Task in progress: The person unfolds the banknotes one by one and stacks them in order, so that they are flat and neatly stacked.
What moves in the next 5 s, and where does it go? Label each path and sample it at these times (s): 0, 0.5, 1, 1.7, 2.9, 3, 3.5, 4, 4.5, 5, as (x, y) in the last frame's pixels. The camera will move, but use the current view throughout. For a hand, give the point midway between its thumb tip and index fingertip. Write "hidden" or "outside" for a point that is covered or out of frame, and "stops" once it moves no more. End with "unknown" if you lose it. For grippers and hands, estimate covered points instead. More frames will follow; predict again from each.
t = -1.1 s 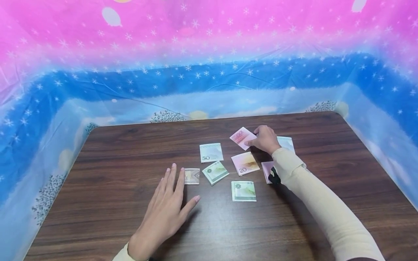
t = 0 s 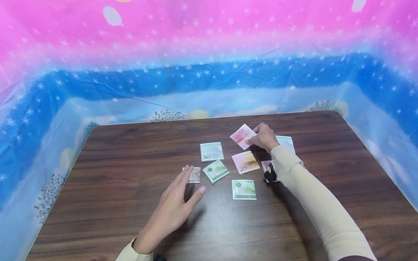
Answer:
pink 100 banknote: (243, 136) (244, 135) (239, 140) (231, 172) (225, 179) (226, 179) (228, 187) (224, 186) stops
left hand: (195, 174) (195, 172) (203, 172) (211, 171) (210, 174) (211, 176) (215, 182) (212, 183) (212, 178) (216, 177)
right hand: (245, 138) (247, 131) (244, 137) (234, 163) (233, 178) (234, 177) (231, 175) (231, 176) (229, 179) (221, 183)

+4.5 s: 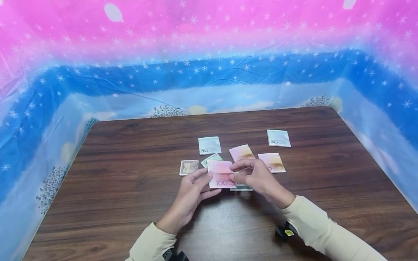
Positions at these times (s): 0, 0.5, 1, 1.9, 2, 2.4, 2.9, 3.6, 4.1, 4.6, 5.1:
pink 100 banknote: (221, 175) (220, 175) (221, 175) (225, 181) (226, 183) (228, 188) (226, 200) (227, 211) stops
left hand: (210, 170) (214, 169) (218, 173) (210, 176) (209, 177) (203, 183) (204, 192) (205, 203) (203, 202) (200, 191) (198, 190)
right hand: (226, 171) (218, 175) (215, 179) (229, 177) (230, 176) (235, 181) (239, 190) (241, 200) (241, 198) (257, 164) (275, 138)

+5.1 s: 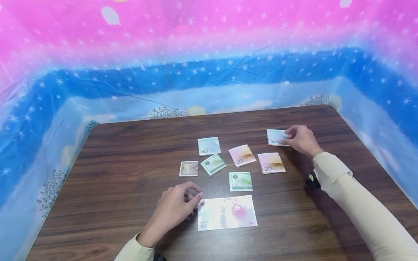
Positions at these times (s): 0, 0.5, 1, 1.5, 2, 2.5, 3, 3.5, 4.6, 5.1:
green 50 banknote: (278, 138) (277, 138) (278, 139) (279, 138) (273, 138) (251, 154) (231, 174) (222, 177) (220, 179) (220, 180)
left hand: (198, 191) (198, 191) (199, 191) (199, 189) (205, 184) (208, 178) (209, 172) (208, 174) (215, 174) (215, 175)
right hand: (275, 138) (275, 136) (276, 136) (280, 132) (275, 133) (254, 146) (234, 163) (228, 170) (215, 179) (217, 180)

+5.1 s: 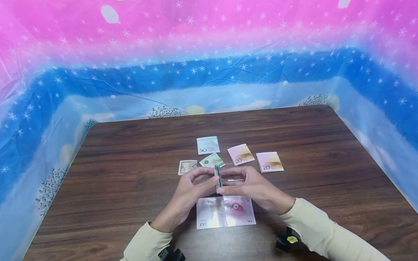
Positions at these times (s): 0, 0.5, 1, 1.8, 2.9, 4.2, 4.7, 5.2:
green 50 banknote: (219, 178) (221, 179) (224, 182) (225, 200) (225, 211) stops
left hand: (213, 174) (209, 175) (202, 178) (201, 193) (201, 202) (202, 156) (205, 153) (207, 151)
right hand: (215, 179) (224, 178) (230, 173) (236, 190) (235, 200) (217, 141) stops

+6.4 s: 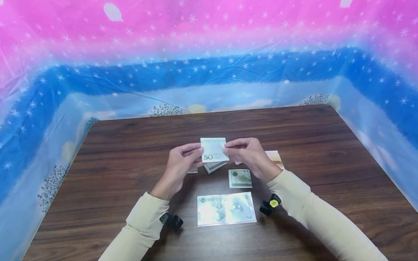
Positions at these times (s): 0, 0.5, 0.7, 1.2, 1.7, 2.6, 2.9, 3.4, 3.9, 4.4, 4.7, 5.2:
green 50 banknote: (214, 149) (218, 157) (219, 159) (221, 160) (223, 164) (226, 172) (226, 176) (225, 182) (227, 199) (227, 208) stops
left hand: (200, 147) (205, 152) (209, 154) (216, 157) (219, 161) (205, 167) (205, 171) (204, 177) (207, 192) (207, 200) (204, 201) (202, 189)
right hand: (220, 148) (220, 157) (220, 160) (218, 165) (217, 168) (234, 167) (233, 169) (237, 174) (237, 187) (237, 197) (237, 198) (247, 179)

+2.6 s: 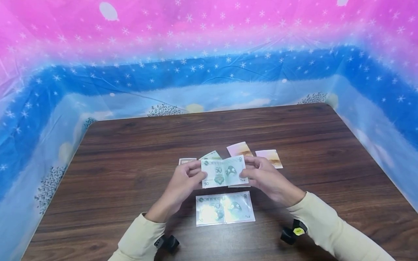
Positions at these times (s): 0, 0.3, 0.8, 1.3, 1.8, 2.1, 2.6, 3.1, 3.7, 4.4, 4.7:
green 50 banknote: (224, 172) (224, 176) (223, 181) (225, 198) (225, 207) stops
left hand: (203, 167) (203, 170) (203, 176) (205, 191) (205, 200) (203, 201) (200, 189) (197, 185) (194, 185) (197, 177) (202, 173)
right hand: (232, 166) (231, 169) (235, 173) (236, 186) (235, 197) (236, 197) (245, 178) (264, 159) (265, 156) (271, 151) (265, 152)

